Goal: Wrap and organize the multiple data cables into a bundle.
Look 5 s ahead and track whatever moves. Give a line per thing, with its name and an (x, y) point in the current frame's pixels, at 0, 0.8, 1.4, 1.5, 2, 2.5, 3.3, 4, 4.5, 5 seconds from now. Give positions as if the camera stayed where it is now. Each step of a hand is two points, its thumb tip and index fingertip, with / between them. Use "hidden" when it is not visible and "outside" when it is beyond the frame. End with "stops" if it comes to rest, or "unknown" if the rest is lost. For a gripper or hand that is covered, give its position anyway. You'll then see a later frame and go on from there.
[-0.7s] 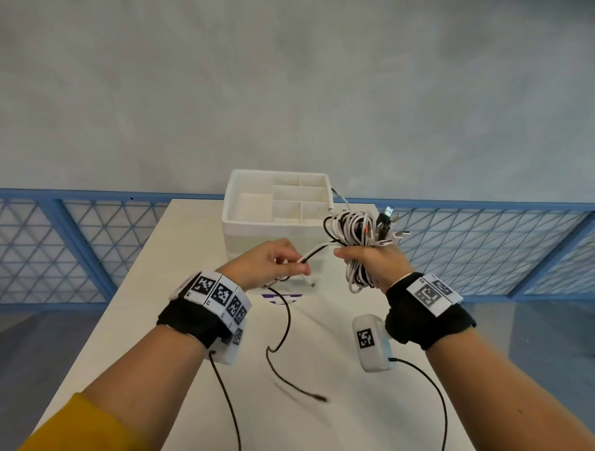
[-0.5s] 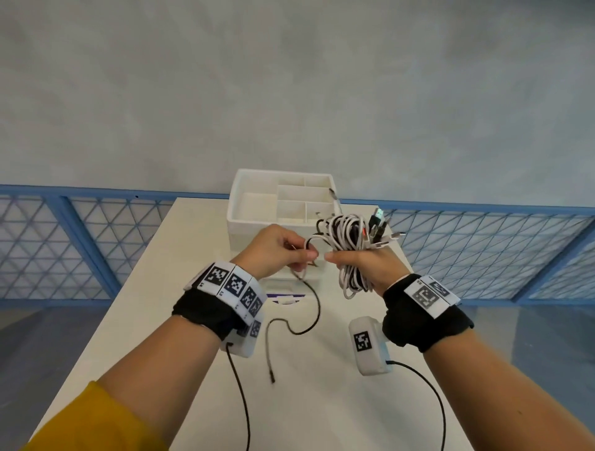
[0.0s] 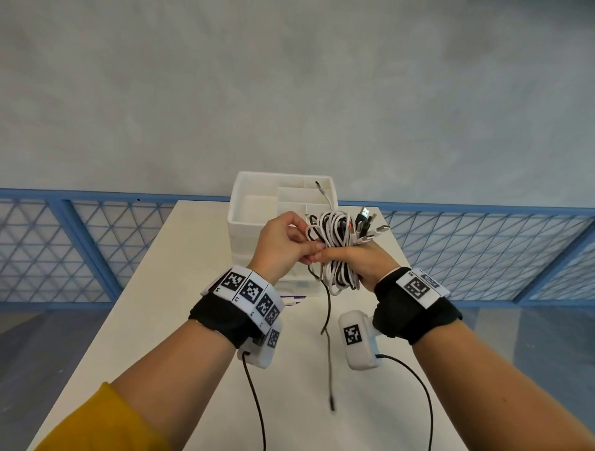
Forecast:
bundle of black and white data cables: (337, 241) (364, 231) (362, 247) (368, 239) (383, 216) (383, 215) (406, 200) (366, 239) (365, 236) (353, 234)
left hand: (321, 245)/(309, 235) (323, 265)/(328, 261) (276, 232)/(282, 236) (280, 230)/(282, 241) (293, 313)/(298, 296) (323, 303)/(327, 300) (255, 266)/(260, 272) (337, 227)/(338, 245) (321, 276)/(319, 279) (316, 240)/(323, 249)
right hand: (314, 259)/(306, 240) (339, 238)/(342, 228) (338, 266)/(338, 253) (345, 258)/(347, 244) (357, 226)/(360, 218) (356, 228)/(358, 221) (379, 210)/(378, 202) (340, 254)/(340, 237) (347, 251)/(348, 237) (330, 241)/(331, 233)

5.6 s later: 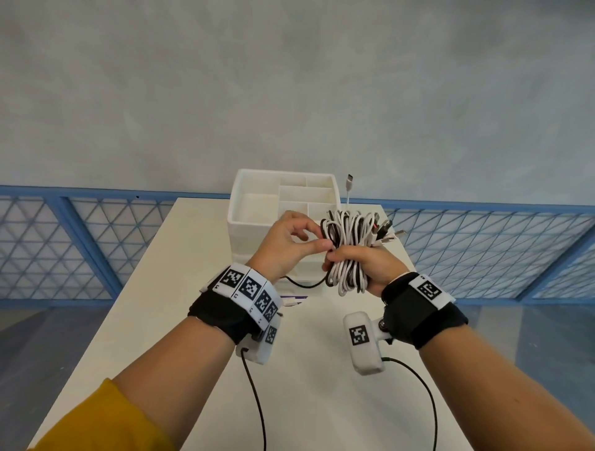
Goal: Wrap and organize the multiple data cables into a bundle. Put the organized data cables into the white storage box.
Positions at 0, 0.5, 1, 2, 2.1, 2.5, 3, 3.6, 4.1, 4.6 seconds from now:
bundle of black and white data cables: (349, 243) (361, 239) (338, 256) (353, 247) (353, 244) (329, 225) (283, 253) (288, 257) (294, 259) (301, 246)
translucent white storage box drawer: (283, 243) (283, 243) (283, 243) (283, 243) (282, 243) (283, 261) (278, 266) (278, 266) (284, 268) (283, 257)
left hand: (330, 239)/(322, 235) (309, 242)/(312, 258) (305, 241)/(310, 247) (282, 259)/(283, 252) (281, 264)/(284, 253) (272, 277)/(276, 281) (275, 264)/(272, 240) (291, 294)/(278, 264) (293, 290)/(290, 249) (293, 261)/(285, 258)
right hand: (327, 257)/(321, 248) (344, 257)/(345, 245) (323, 272)/(322, 262) (344, 262)/(347, 249) (345, 260)/(348, 248) (333, 240)/(341, 238) (300, 265)/(299, 256) (283, 281)/(284, 249) (306, 296)/(290, 250) (312, 281)/(299, 262)

